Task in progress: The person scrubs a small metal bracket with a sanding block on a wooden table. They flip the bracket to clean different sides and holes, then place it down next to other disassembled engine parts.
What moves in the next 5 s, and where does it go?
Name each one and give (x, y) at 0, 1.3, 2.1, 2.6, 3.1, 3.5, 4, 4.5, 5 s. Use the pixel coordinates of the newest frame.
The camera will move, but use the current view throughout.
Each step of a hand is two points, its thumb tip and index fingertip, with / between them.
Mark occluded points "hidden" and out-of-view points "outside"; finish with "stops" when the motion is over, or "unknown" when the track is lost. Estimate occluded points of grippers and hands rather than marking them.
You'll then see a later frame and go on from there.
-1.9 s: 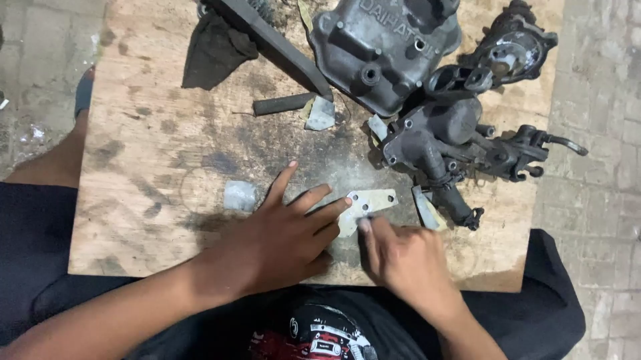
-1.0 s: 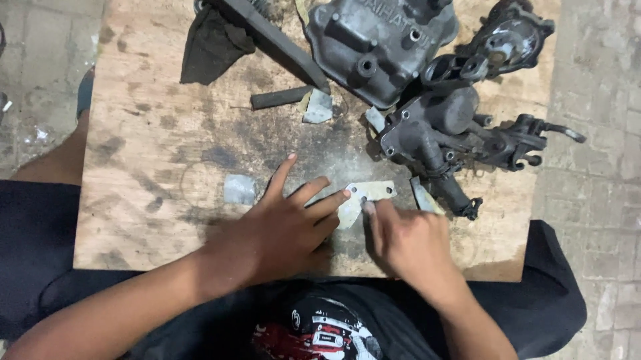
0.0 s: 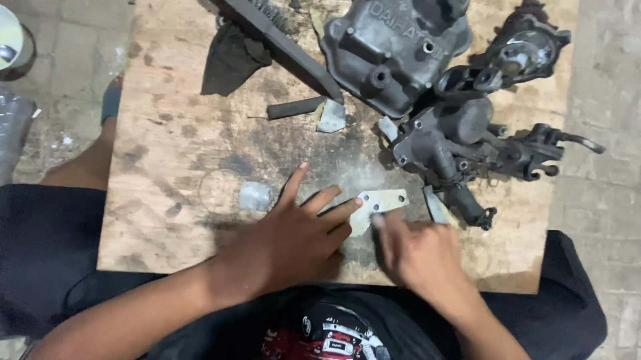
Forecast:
small dark sanding tool: (378, 217) (380, 211) (382, 213) (383, 211) (380, 216) (384, 213) (376, 221) (367, 233) (366, 232)
right hand: (380, 220)/(391, 231) (385, 214)/(392, 235) (385, 215)/(396, 237) (391, 215)/(399, 231) (386, 219)/(395, 237) (392, 218)/(400, 232) (378, 224)/(391, 244) (374, 235)/(388, 255) (376, 234)/(386, 249)

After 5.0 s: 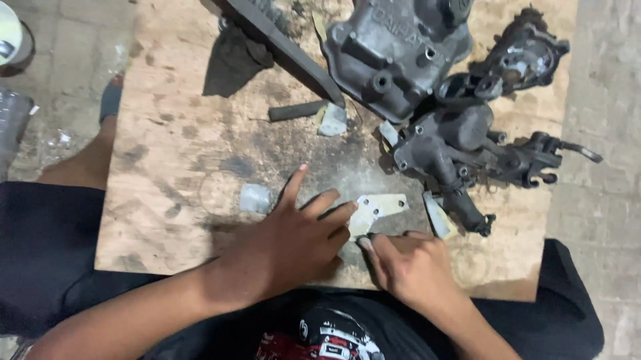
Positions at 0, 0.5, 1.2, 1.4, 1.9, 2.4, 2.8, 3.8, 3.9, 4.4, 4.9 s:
flat angled metal bracket with holes: (368, 212) (366, 217) (366, 214) (367, 226) (368, 228) (366, 226) (366, 225) (366, 227) (365, 225) (362, 220) (363, 219)
small dark sanding tool: (364, 239) (374, 232) (378, 232) (388, 233) (389, 231) (384, 230) (384, 229) (383, 229) (382, 226) (377, 226) (376, 230)
left hand: (332, 264)/(336, 236) (330, 264)/(337, 235) (334, 256)/(328, 239) (339, 255)/(329, 235) (336, 250)/(328, 234) (333, 250)/(338, 228) (345, 264)/(340, 241) (324, 246)/(325, 227) (329, 247)/(324, 239) (348, 261)/(325, 258) (335, 275)/(349, 215)
right hand: (373, 241)/(383, 256) (380, 232)/(389, 249) (391, 235)/(402, 257) (398, 234)/(405, 251) (395, 231)/(399, 243) (390, 231)/(397, 244) (391, 235)/(399, 245) (385, 236)/(396, 245) (386, 234)/(392, 238) (378, 229)/(390, 243) (379, 233)/(388, 243)

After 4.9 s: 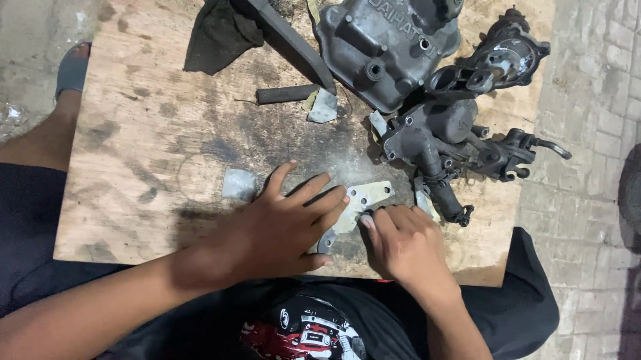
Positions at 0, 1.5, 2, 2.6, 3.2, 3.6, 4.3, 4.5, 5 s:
small dark sanding tool: (367, 215) (367, 220) (369, 222) (363, 231) (363, 233) (359, 234) (363, 239) (356, 241) (350, 239)
left hand: (324, 260)/(341, 199) (328, 260)/(341, 206) (331, 260)/(340, 206) (326, 262)/(342, 207) (330, 267)/(348, 210) (343, 263)/(342, 210) (345, 255)/(345, 210) (347, 255)/(345, 211) (347, 263)/(343, 212)
right hand: (369, 218)/(377, 228) (375, 222)/(387, 237) (377, 223)/(388, 237) (366, 232)/(385, 256) (369, 237)/(382, 247) (369, 241)/(380, 242) (369, 237)/(381, 250) (364, 249)/(375, 246) (358, 247)/(370, 248)

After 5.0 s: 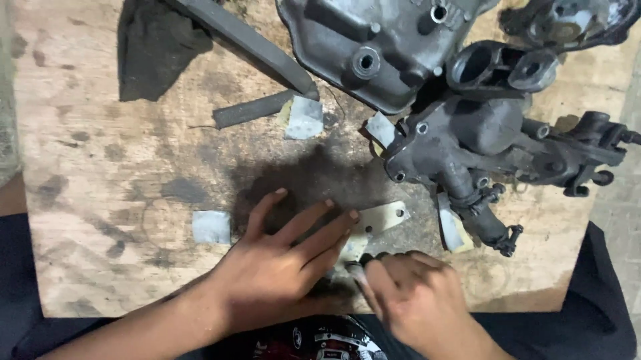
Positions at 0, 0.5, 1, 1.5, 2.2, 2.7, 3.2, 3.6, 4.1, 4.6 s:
flat angled metal bracket with holes: (360, 231) (361, 231) (360, 234) (361, 232) (362, 234) (364, 234) (364, 235) (365, 236) (360, 240) (359, 253)
small dark sanding tool: (356, 264) (353, 265) (356, 267) (359, 265) (356, 258) (363, 256) (368, 253) (365, 259) (387, 246) (373, 258)
left hand: (347, 306)/(343, 237) (334, 304)/(347, 237) (337, 307)/(348, 240) (334, 308)/(345, 244) (332, 306)/(347, 242) (327, 305)/(348, 247) (329, 309)/(348, 249) (329, 309)/(350, 250) (327, 318)/(350, 233) (317, 309)/(350, 236)
right hand: (365, 275)/(380, 278) (361, 269)/(378, 280) (362, 268)/(381, 283) (364, 263)/(385, 283) (368, 265)/(387, 276) (371, 262)/(391, 273) (375, 255)/(399, 278) (375, 267)/(391, 278) (399, 256)/(414, 269) (386, 269)/(382, 253)

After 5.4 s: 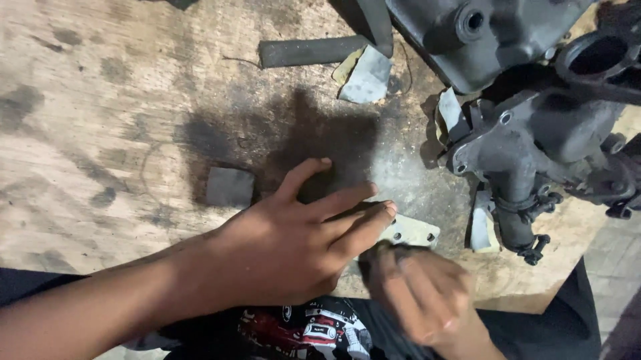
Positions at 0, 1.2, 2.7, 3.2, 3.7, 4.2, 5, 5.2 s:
flat angled metal bracket with holes: (386, 233) (394, 234) (397, 242) stops
small dark sanding tool: (376, 254) (383, 247) (384, 252) (387, 249) (387, 247) (388, 249) (396, 239) (393, 245)
left hand: (342, 254)/(379, 212) (347, 261)/(391, 210) (352, 262)/(389, 227) stops
right hand: (385, 251)/(382, 247) (386, 255)/(387, 255) (383, 265)/(385, 258) (388, 262)/(388, 251) (391, 264)/(389, 256) (387, 265)/(389, 257) (402, 255)/(400, 247) (399, 256)/(398, 249)

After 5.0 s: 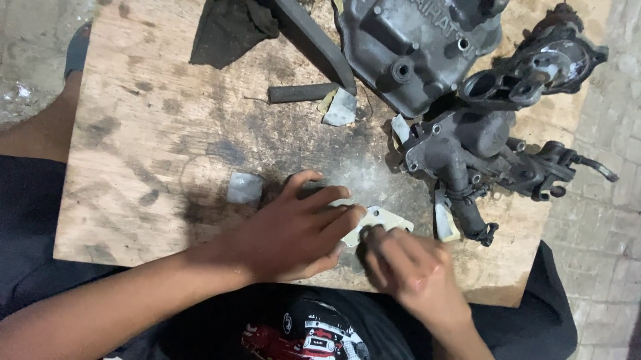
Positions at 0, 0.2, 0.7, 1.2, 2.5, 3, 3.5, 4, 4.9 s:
small dark sanding tool: (371, 233) (368, 235) (370, 232) (371, 231) (368, 231) (370, 229) (374, 224) (375, 223) (379, 221)
right hand: (378, 247)/(374, 237) (375, 246)/(371, 235) (379, 240)/(375, 237) (381, 237)/(377, 239) (376, 238)/(373, 237) (373, 242)/(373, 235) (376, 235)/(377, 236) (378, 230)/(380, 238) (383, 240)/(385, 240)

